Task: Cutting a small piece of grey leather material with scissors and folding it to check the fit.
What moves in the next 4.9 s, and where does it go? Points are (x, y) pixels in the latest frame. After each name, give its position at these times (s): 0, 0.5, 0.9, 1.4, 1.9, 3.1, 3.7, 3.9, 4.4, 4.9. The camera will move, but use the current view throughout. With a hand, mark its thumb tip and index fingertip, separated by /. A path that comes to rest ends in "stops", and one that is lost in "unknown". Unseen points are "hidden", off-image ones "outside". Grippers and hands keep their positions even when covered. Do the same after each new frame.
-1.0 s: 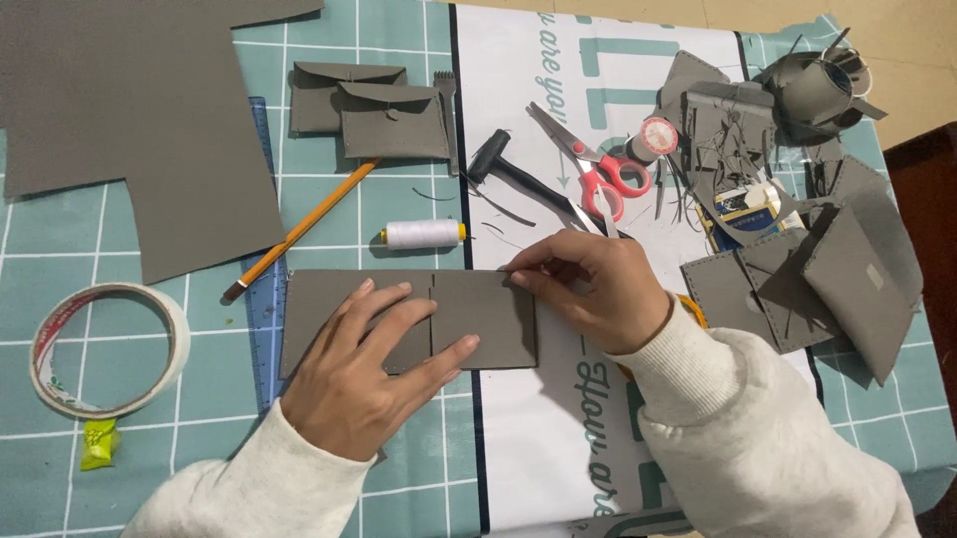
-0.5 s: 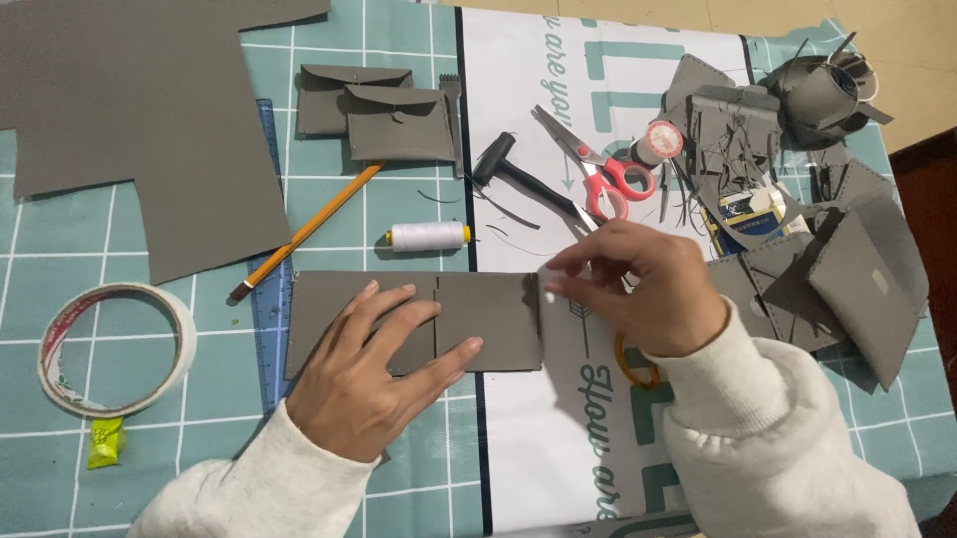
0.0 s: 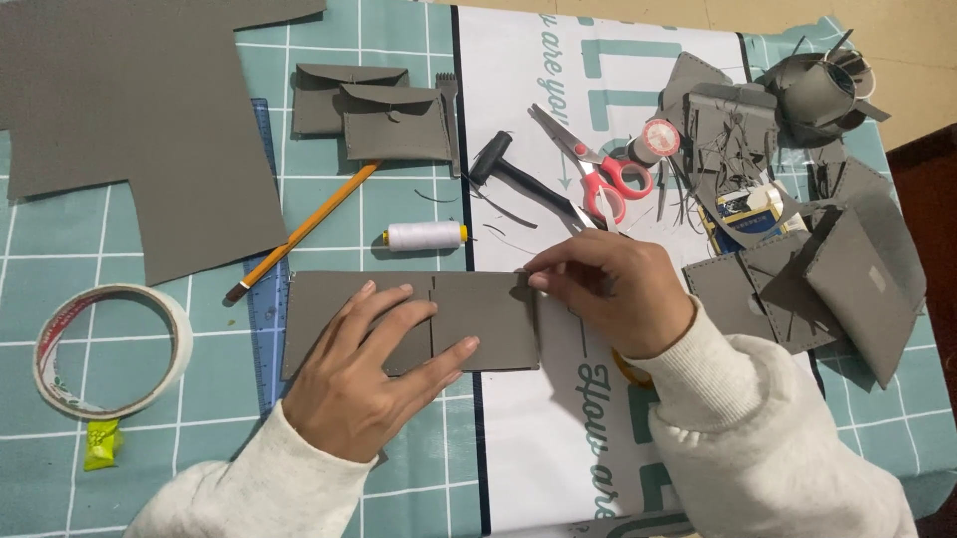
small layered grey leather piece: (486, 318) (484, 319) (486, 319) (526, 297) (514, 272) stops
left hand: (450, 363)/(471, 338) (448, 366)/(471, 339) (467, 376)/(440, 290) (556, 289)/(540, 292) (526, 266)/(519, 276) (523, 262)/(519, 265) (534, 270)/(526, 263) (541, 278)/(527, 271) stops
right hand: (539, 276)/(528, 273) (515, 307)/(525, 287) (527, 303)/(527, 281) (571, 271)/(569, 240) (566, 270)/(559, 247) (572, 253)/(564, 236) (569, 261)/(565, 246) stops

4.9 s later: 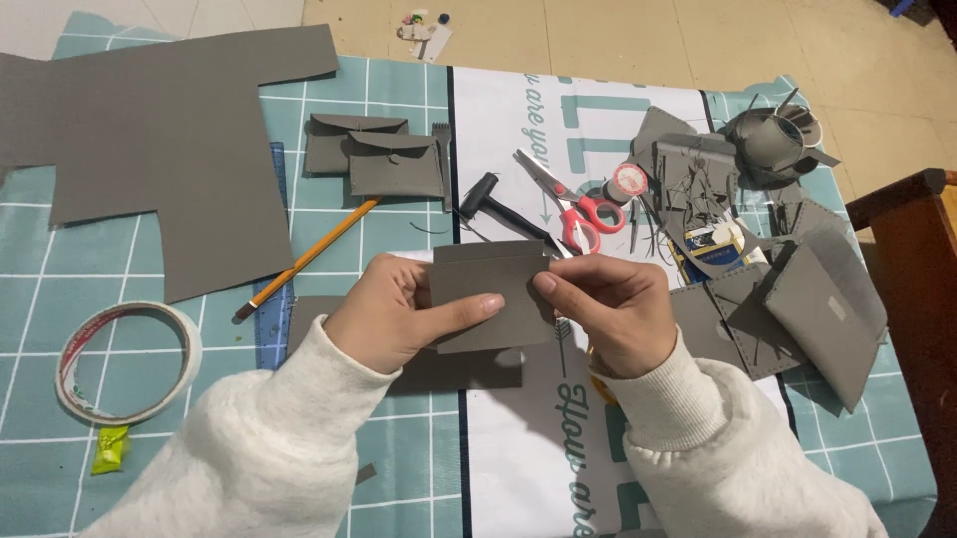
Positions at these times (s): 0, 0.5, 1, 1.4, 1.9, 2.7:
small layered grey leather piece: (492, 296) (490, 297) (489, 296) (486, 292) (472, 269) (458, 251)
left hand: (510, 302)/(502, 298) (512, 302)/(501, 300) (507, 304)/(501, 298) (506, 295)/(497, 293) (489, 266)/(485, 264) (477, 244)/(468, 249)
right hand: (536, 288)/(538, 271) (537, 289)/(538, 271) (539, 286)/(536, 272) (536, 289)/(532, 279) (588, 240)/(552, 242) (561, 260)/(548, 249)

